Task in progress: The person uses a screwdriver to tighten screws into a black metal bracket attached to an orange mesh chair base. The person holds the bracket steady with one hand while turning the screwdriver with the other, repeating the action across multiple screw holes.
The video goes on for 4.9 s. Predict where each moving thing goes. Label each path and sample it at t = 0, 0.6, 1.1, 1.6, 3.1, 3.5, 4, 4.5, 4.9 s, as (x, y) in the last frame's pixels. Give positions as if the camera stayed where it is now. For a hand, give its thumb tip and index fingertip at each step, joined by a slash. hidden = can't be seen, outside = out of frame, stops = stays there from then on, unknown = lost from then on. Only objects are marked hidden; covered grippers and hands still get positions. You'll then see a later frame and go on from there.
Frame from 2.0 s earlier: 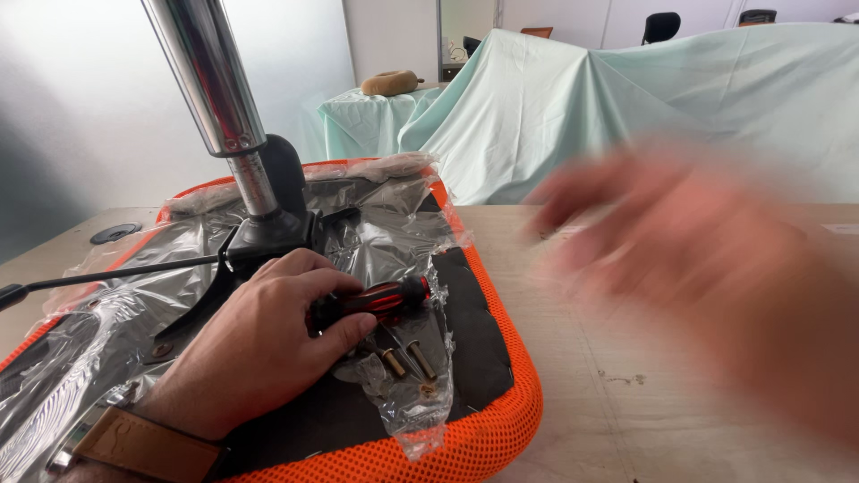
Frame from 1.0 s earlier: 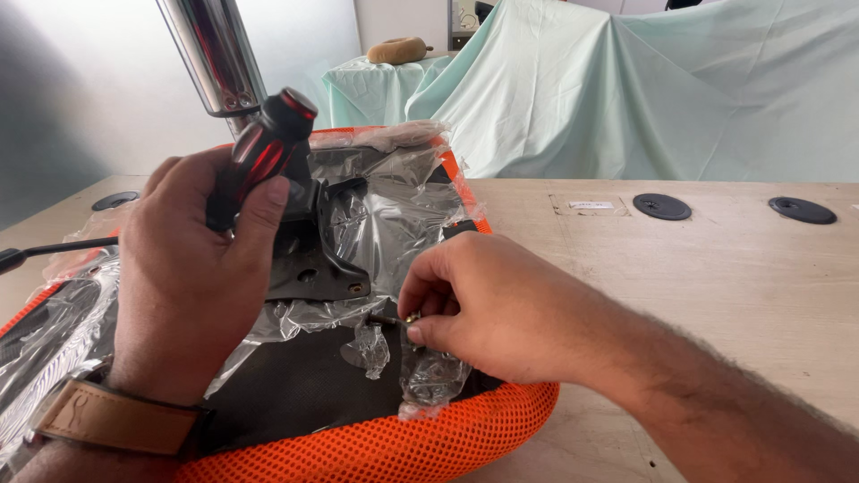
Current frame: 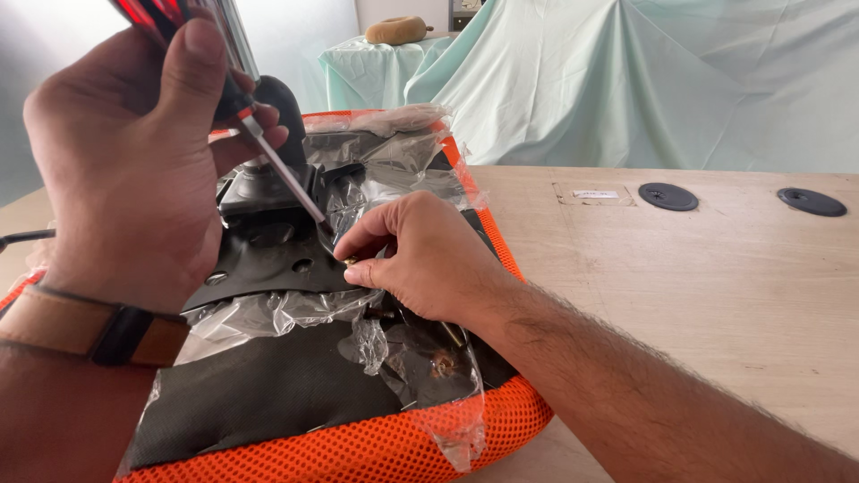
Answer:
red and black screwdriver: (215, 83) (243, 98) (264, 107) (257, 107) (260, 106) (263, 111) (261, 109) (256, 108) (263, 115)
left hand: (205, 33)/(231, 47) (257, 59)/(269, 77) (269, 74)/(275, 70) (241, 81)/(245, 44) (262, 41)/outside (255, 37)/outside (256, 20)/outside (243, 43)/outside (250, 50)/outside
right hand: (348, 278)/(343, 256) (339, 279)/(335, 256) (338, 284)/(345, 261) (334, 285)/(336, 263) (342, 285)/(336, 272) (345, 282)/(333, 274) (346, 283)/(335, 274) (341, 286)/(337, 271) (345, 283)/(341, 271)

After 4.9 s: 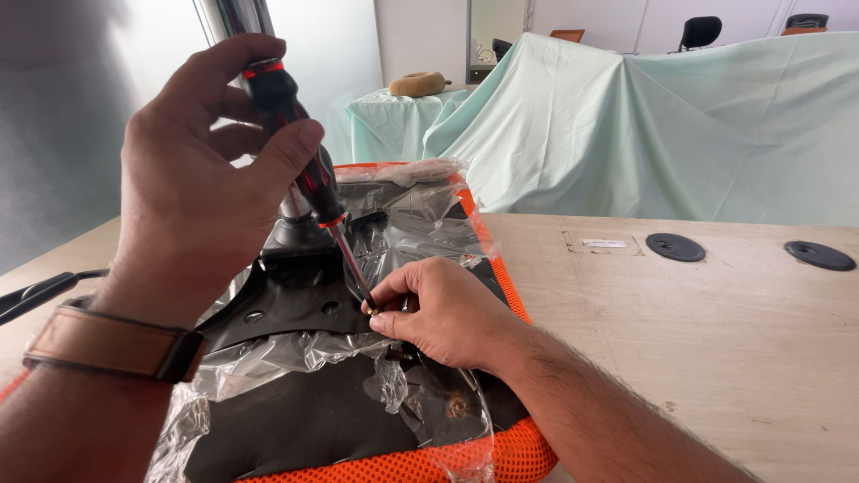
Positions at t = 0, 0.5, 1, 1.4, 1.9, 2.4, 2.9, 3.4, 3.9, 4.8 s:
red and black screwdriver: (315, 181) (306, 181) (305, 185) (295, 183) (314, 179) (320, 176) (320, 178) stops
left hand: (310, 132)/(276, 50) (291, 125)/(269, 47) (278, 120)/(264, 59) (261, 131)/(241, 46) (289, 117)/(281, 38) (324, 115)/(276, 37) (331, 107)/(282, 30) (322, 126)/(279, 24) (335, 124)/(271, 53) (336, 131)/(286, 54)

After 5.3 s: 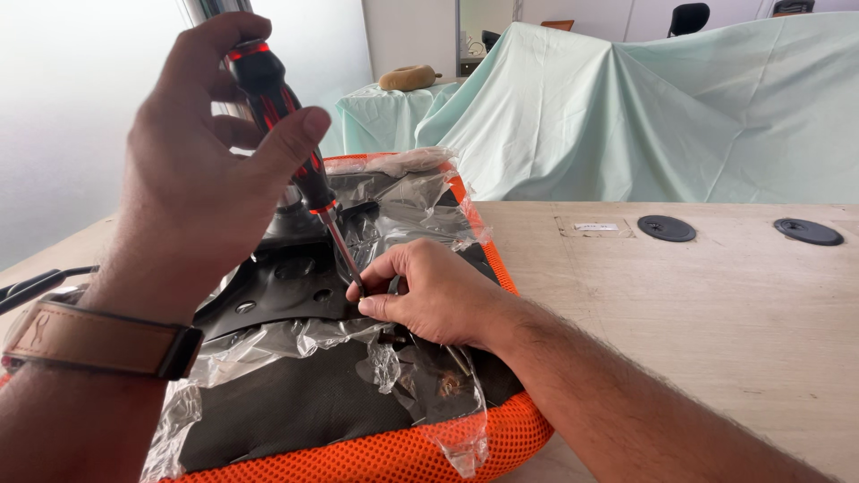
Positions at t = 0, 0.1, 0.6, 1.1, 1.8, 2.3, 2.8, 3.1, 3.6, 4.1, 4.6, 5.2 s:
red and black screwdriver: (306, 168) (307, 169) (306, 168) (291, 172) (284, 168) (288, 170) (276, 174) (273, 176) (270, 172) (254, 197) (268, 185) (232, 193)
left hand: (313, 120)/(254, 29) (294, 121)/(259, 31) (278, 120)/(258, 27) (263, 123)/(226, 21) (279, 124)/(226, 42) (265, 125)/(220, 21) (244, 137)/(168, 40) (278, 128)/(190, 37) (272, 141)/(202, 70) (256, 167)/(201, 131) (267, 155)/(212, 78) (218, 157)/(141, 104)
right hand: (354, 311)/(351, 302) (357, 311)/(361, 303) (357, 315)/(368, 304) (354, 314)/(365, 303) (363, 311)/(352, 299) (358, 315)/(360, 302) (359, 315)/(358, 302) (357, 318)/(363, 292) (345, 309)/(362, 284) (307, 289)/(328, 216) (350, 312)/(359, 297) (405, 372)/(399, 345)

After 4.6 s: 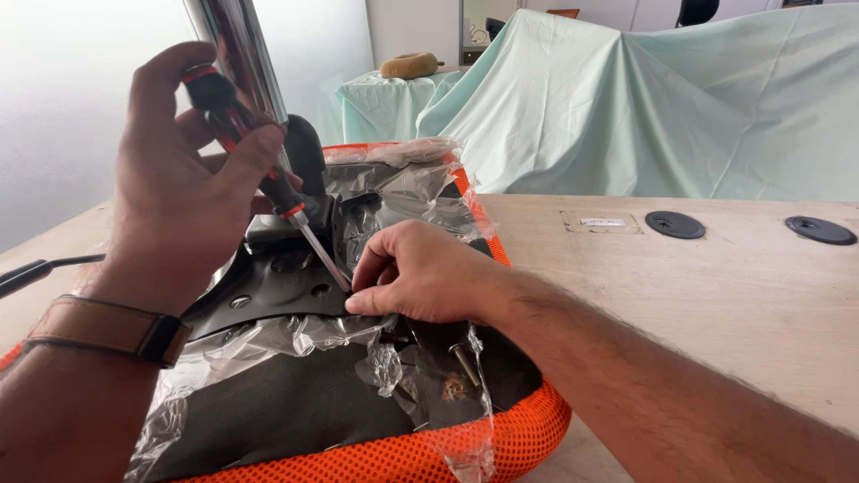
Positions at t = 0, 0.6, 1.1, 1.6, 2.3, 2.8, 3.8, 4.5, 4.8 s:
red and black screwdriver: (268, 174) (230, 182) (253, 141) (335, 164) (321, 170) (318, 171) (359, 164) (358, 169) (369, 147)
silver-headed screw: (464, 364) (464, 364) (464, 364) (478, 361) (463, 351) (465, 371) (453, 367) (446, 369) (448, 361)
left hand: (268, 143)/(209, 59) (216, 144)/(133, 85) (224, 94)/(138, 26) (324, 103)/(252, 27) (315, 112)/(238, 41) (316, 120)/(238, 48) (362, 99)/outside (345, 100)/outside (329, 96)/outside
right hand: (353, 309)/(362, 292) (410, 374)/(404, 344) (488, 388)/(480, 346) (471, 380)/(466, 352) (451, 374)/(444, 350) (442, 393)/(439, 382) (438, 389)/(446, 380) (439, 392)/(449, 380) (437, 376)/(456, 372)

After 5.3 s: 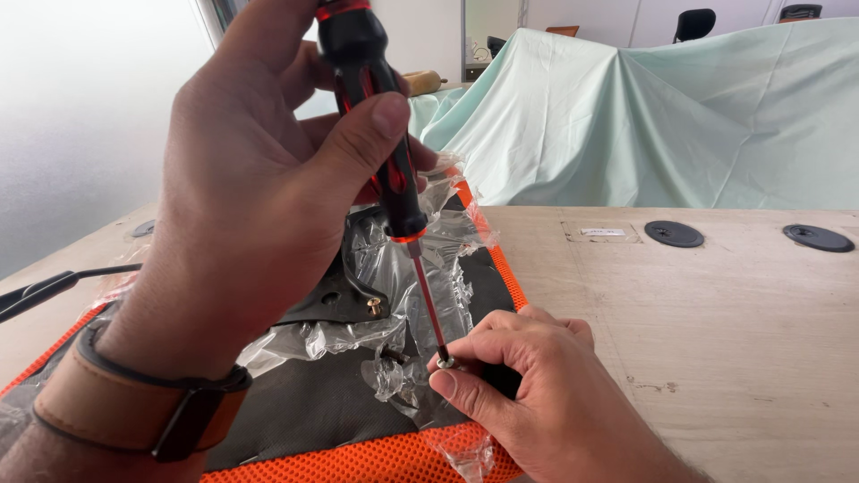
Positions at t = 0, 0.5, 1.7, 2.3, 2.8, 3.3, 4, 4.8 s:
red and black screwdriver: (392, 174) (390, 178) (403, 184) (375, 186) (390, 197) (390, 188) (397, 197) (415, 190)
left hand: (381, 120)/(358, 12) (406, 106)/outside (420, 118)/outside (392, 112)/outside (372, 122)/(352, 6) (382, 115)/(365, 28) (430, 123)/(380, 16) (448, 132)/(397, 12)
right hand: (437, 382)/(453, 383) (437, 384)/(459, 386) (445, 395)/(455, 383) (431, 392)/(463, 389) (440, 396)/(444, 384) (436, 396)/(446, 384) stops

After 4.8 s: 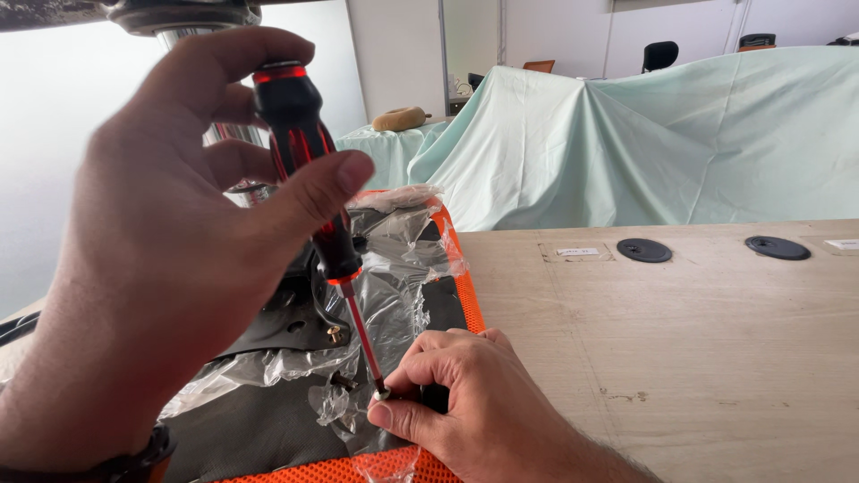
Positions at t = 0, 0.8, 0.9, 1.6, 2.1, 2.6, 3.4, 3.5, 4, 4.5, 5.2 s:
red and black screwdriver: (326, 221) (304, 229) (302, 233) (279, 233) (308, 226) (315, 230) (285, 237) (294, 230) (304, 231) (308, 233) (295, 238)
left hand: (349, 167)/(296, 63) (260, 154)/(257, 61) (300, 159)/(251, 64) (225, 160)/(218, 55) (267, 151)/(249, 68) (296, 173)/(273, 76) (294, 164)/(222, 83) (267, 152)/(219, 56) (273, 171)/(239, 50) (276, 178)/(247, 52) (310, 178)/(232, 71)
right hand: (375, 419)/(392, 406) (365, 418)/(387, 407) (367, 421)/(389, 410) (371, 422)/(375, 389) (367, 413)/(368, 386) stops

